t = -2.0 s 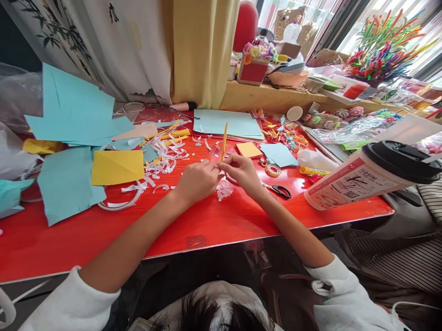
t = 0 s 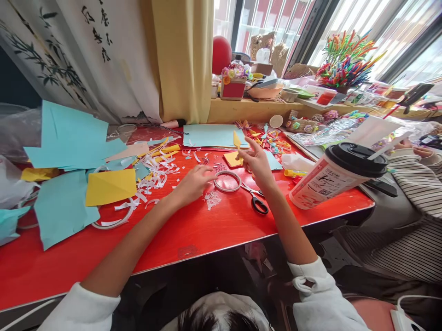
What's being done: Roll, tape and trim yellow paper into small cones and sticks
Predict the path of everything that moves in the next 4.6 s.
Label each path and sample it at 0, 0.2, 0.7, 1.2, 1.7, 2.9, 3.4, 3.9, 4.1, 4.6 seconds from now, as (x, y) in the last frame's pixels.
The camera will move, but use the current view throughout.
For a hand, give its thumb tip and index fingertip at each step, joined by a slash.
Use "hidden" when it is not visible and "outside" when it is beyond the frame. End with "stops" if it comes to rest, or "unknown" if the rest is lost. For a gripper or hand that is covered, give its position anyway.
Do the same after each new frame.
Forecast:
folded yellow paper cone: (238, 143) (233, 140) (218, 163) (217, 153) (217, 154) (213, 164) (214, 162) (214, 150) (213, 152) (217, 142)
thin white tape roll: (227, 181) (229, 181) (222, 180) (211, 180) (215, 184) (224, 184) (221, 184) (220, 186) (216, 190) (213, 184)
left hand: (210, 182)/(219, 179) (220, 185)/(221, 186) (204, 174)/(207, 176) (210, 170)/(208, 171) (212, 167)/(213, 154) (209, 168)/(209, 172) (201, 167)/(205, 174) (214, 172)/(203, 146) (215, 175)/(205, 145) (212, 174)/(203, 143)
right hand: (239, 150)/(239, 144) (233, 153)/(227, 150) (221, 188)/(215, 174) (213, 174)/(213, 162) (217, 166)/(218, 160) (212, 173)/(215, 168) (215, 167)/(218, 163) (218, 167)/(223, 159) (217, 171)/(220, 160) (213, 174)/(221, 159)

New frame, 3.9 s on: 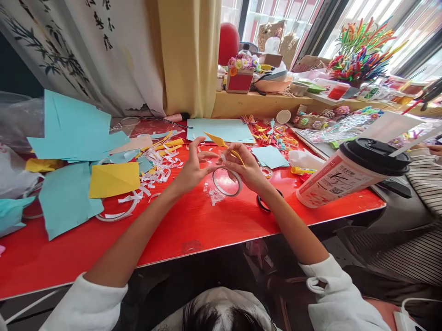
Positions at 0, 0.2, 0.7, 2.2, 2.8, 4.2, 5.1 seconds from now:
folded yellow paper cone: (220, 143) (219, 145) (224, 135) (243, 127) (234, 146) (236, 152) (233, 154)
left hand: (220, 167)/(209, 139) (222, 169)/(211, 138) (218, 168)/(209, 135) (214, 159)/(211, 158) (219, 169)/(223, 165) (210, 154)/(212, 155) (216, 156)/(218, 157)
right hand: (225, 162)/(229, 153) (223, 166)/(227, 154) (219, 169)/(228, 153) (231, 149)/(227, 146) (223, 158)/(222, 163) (220, 162)/(222, 169) (220, 161)/(218, 165)

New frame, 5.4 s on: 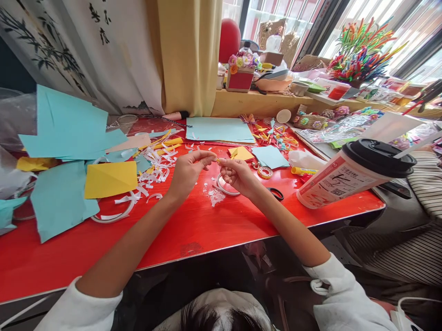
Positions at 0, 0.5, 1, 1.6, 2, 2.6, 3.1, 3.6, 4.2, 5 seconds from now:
left hand: (216, 155)/(218, 156) (214, 156)/(217, 155) (214, 158)/(217, 147) (218, 158)/(217, 163) (209, 154)/(211, 150) (211, 157)/(214, 158) (203, 150)/(207, 151) (203, 157)/(204, 163) (213, 159)/(210, 142) (212, 158)/(211, 154)

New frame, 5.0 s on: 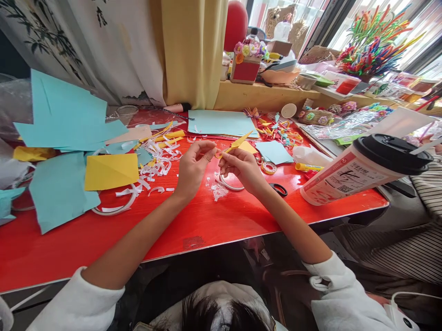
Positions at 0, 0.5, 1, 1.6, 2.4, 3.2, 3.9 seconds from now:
folded yellow paper cone: (238, 143) (240, 139) (233, 130) (227, 132) (223, 133) (223, 135) (211, 132)
left hand: (217, 151)/(216, 147) (221, 154)/(220, 149) (225, 162)/(224, 159) (222, 161)/(224, 160) (221, 162)/(222, 158) (222, 158)/(225, 156) (219, 155)/(216, 153)

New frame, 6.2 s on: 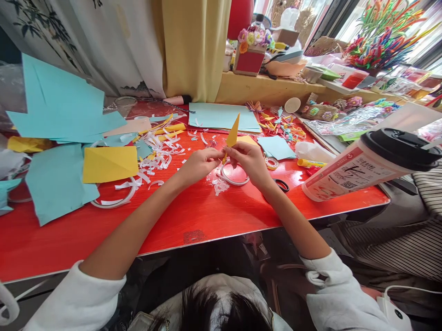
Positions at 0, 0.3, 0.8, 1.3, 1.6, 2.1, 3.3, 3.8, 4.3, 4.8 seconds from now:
folded yellow paper cone: (232, 135) (231, 134) (229, 135) (233, 134) (216, 125) (213, 131) (266, 103) (278, 101) (279, 117) hidden
left hand: (225, 160)/(231, 163) (225, 163)/(229, 162) (225, 161)/(228, 164) (227, 162)/(234, 162) (223, 149)/(218, 156) (224, 149)/(221, 155) (215, 146)/(213, 153) (220, 155)/(220, 160) (221, 158)/(222, 162) (223, 160)/(223, 164)
right hand: (226, 148)/(227, 155) (226, 149)/(229, 158) (225, 152)/(227, 157) (228, 146)/(226, 155) (224, 151)/(217, 152) (223, 153)/(221, 151) (272, 123)/(271, 115) (282, 109)/(281, 108) (286, 118)/(287, 112) (272, 144)/(284, 135)

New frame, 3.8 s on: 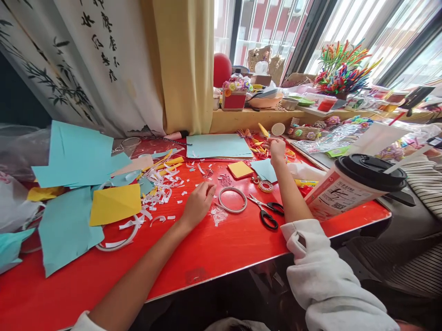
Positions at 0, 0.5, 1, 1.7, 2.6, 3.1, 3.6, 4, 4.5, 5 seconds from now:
folded yellow paper cone: (264, 131) (268, 143) hidden hidden hidden hidden hidden hidden hidden hidden
small light blue paper square: (263, 170) (263, 170) (265, 171) (227, 175) (213, 185) (217, 186) (215, 190) (212, 191) (207, 193) (204, 193)
left hand: (216, 187)/(217, 191) (217, 189)/(219, 192) (220, 191)/(220, 193) (212, 177)/(209, 173) (203, 172)/(209, 164) (208, 177)/(205, 165) (205, 176)/(202, 169) (204, 174)/(206, 175) (201, 172)/(203, 175) (199, 171)/(200, 173)
right hand: (268, 137)/(268, 136) (274, 144)/(274, 139) (266, 168)/(275, 158) (231, 158)/(230, 155) (219, 170)/(214, 174) (218, 167)/(209, 182) (210, 179)/(215, 186) (209, 183)/(216, 188) (207, 186)/(211, 190) (207, 191)/(209, 193)

